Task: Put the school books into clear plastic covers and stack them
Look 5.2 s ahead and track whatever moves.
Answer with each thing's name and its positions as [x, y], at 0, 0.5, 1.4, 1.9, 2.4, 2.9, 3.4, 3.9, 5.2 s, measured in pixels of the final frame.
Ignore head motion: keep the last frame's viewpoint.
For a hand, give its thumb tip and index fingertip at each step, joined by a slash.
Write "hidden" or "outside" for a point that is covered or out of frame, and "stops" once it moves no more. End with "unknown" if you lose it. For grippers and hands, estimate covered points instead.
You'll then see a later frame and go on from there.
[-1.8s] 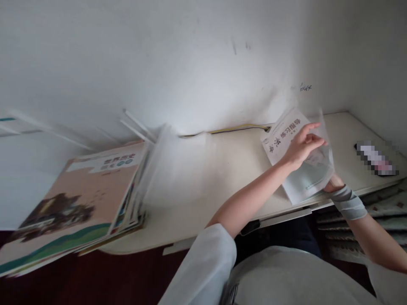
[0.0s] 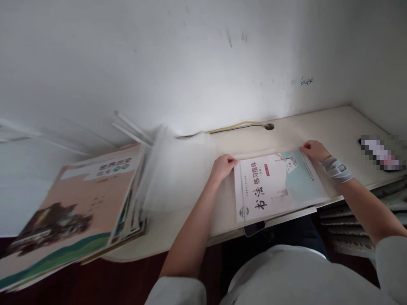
clear plastic book cover: [277, 182] [278, 180] [269, 181] [275, 185] [274, 182] [276, 183] [276, 180] [277, 180] [280, 180]
left hand: [237, 161]/[236, 163] [234, 160]/[237, 161] [276, 190]/[271, 170] [263, 174]/[256, 162] [256, 166]/[249, 156] [237, 167]/[235, 163] [235, 157]/[233, 149] [239, 155]/[235, 164] [254, 160]/[247, 152]
right hand: [301, 147]/[303, 150] [301, 146]/[300, 147] [265, 200]/[259, 177] [281, 161]/[281, 151] [280, 163]/[279, 150] [295, 149]/[298, 147] [301, 136]/[299, 136] unknown

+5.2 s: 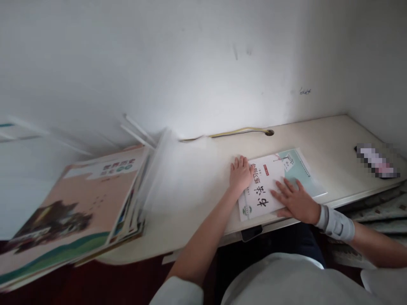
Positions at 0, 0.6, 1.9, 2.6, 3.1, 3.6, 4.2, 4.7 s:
white and green calligraphy book: [276, 183] [313, 138] [314, 133] [320, 132] stops
clear plastic book cover: [277, 183] [314, 139] [315, 133] [321, 132] stops
clear plastic book cover: hidden hidden hidden [184, 175] [184, 180] [212, 173] [237, 182] [258, 178]
left hand: [253, 164]/[246, 157] [285, 168]/[283, 158] [285, 174]/[285, 161] [209, 186]/[200, 175] [208, 183]/[212, 188] [153, 187]/[159, 184] [218, 206]/[211, 191] [238, 207]/[229, 191]
right hand: [277, 211]/[271, 189] [313, 155]/[308, 146] [317, 146]/[329, 138] [298, 146]/[301, 142] [281, 162]/[280, 151] [248, 198]/[239, 185] [263, 195]/[258, 184] [295, 188]/[299, 171]

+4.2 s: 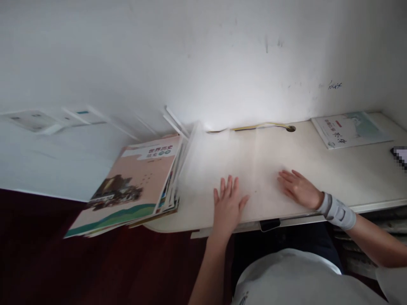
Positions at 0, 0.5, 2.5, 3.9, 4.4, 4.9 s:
clear plastic book cover: [261, 174] [280, 172] [279, 169] stops
pink history book: [130, 183] [130, 183] [226, 112] [247, 171] [246, 168] [259, 169]
left hand: [241, 194]/[235, 180] [258, 198]/[250, 182] [188, 154]/[183, 143] [222, 181]/[221, 176] [272, 186]/[279, 170] [304, 191]/[303, 179]
right hand: [284, 189]/[279, 179] [317, 186]/[323, 169] [299, 185]/[300, 173] [300, 185]/[300, 174] [308, 181]/[313, 169] [311, 180]/[314, 170]

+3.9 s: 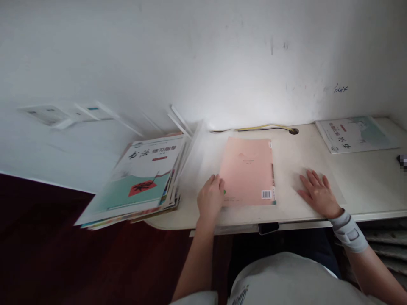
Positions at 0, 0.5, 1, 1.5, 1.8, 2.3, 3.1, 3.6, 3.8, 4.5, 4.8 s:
clear plastic book cover: [280, 176] [280, 176] [280, 176] [276, 166] [278, 167] [280, 169] [278, 170] [279, 171] [278, 171] [275, 174] [275, 174]
pink history book: [248, 172] [247, 169] [261, 171] [261, 169] [263, 170] [266, 171] [268, 171] [268, 172] stops
left hand: [222, 182]/[222, 176] [272, 189]/[280, 173] [305, 196]/[304, 183] [305, 196]/[304, 184] [309, 197]/[305, 182] [325, 209]/[311, 184] [309, 180]/[302, 162] [304, 187]/[299, 168] [303, 181]/[301, 166] [299, 172]/[296, 157] [300, 174]/[299, 160]
right hand: [301, 189]/[301, 178] [309, 185]/[315, 173] [312, 185]/[316, 174] [318, 181]/[314, 177] [321, 179]/[316, 180] [321, 179]/[317, 176] [315, 187]/[310, 176] [312, 187]/[313, 174] [312, 187]/[312, 176] [298, 144]/[297, 141] [298, 143]/[295, 139]

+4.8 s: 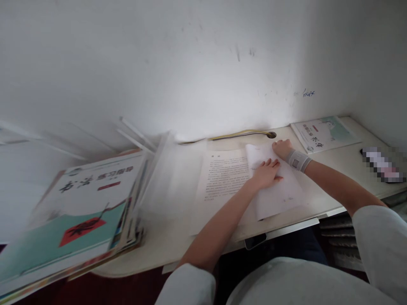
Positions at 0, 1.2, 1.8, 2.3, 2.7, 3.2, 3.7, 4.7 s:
clear plastic book cover: [257, 183] [257, 182] [256, 182] [259, 181] [257, 177] [257, 176] [258, 178] [267, 181]
pink history book: [249, 185] [254, 183] [255, 182] [258, 179] [256, 177] [258, 177] [259, 178] [262, 178]
left hand: [282, 179]/[280, 165] [268, 168]/[266, 156] [202, 192]/[193, 179] [200, 192]/[198, 182] [201, 195]/[207, 187] [200, 196]/[204, 185] [198, 197]/[203, 186] [198, 196]/[199, 185]
right hand: [277, 147]/[274, 143] [286, 149]/[288, 143] [283, 193]/[277, 173] [288, 190]/[281, 172] [284, 190]/[277, 170] [278, 193]/[274, 168] [281, 192]/[277, 168] [293, 168]/[289, 156]

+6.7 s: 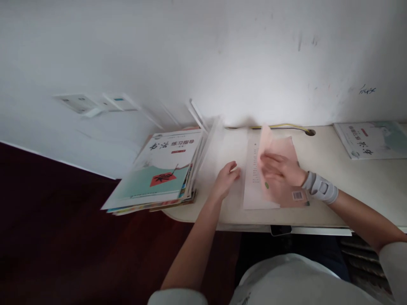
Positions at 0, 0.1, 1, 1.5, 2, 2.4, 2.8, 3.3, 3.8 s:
clear plastic book cover: [275, 169] [274, 169] [280, 172] [310, 170] [311, 161] [319, 162] [310, 154] [282, 184] [275, 184]
pink history book: [276, 171] [276, 173] [278, 168] [317, 147] [313, 155] [314, 156] [304, 152] [287, 183] [315, 191]
left hand: [239, 168]/[238, 162] [242, 170]/[241, 165] [241, 155]/[248, 162] [282, 206]/[266, 171] [272, 182]/[266, 148] [277, 161]/[277, 145] [284, 171]/[284, 165] [292, 154]/[294, 155] [290, 192]/[287, 176]
right hand: [267, 175]/[261, 158] [278, 162]/[272, 151] [288, 157]/[286, 154] [330, 173]/[331, 178] [339, 179]/[339, 184] [363, 167]/[350, 163] [357, 140]/[333, 136] [311, 161]/[302, 150] [338, 169]/[339, 157]

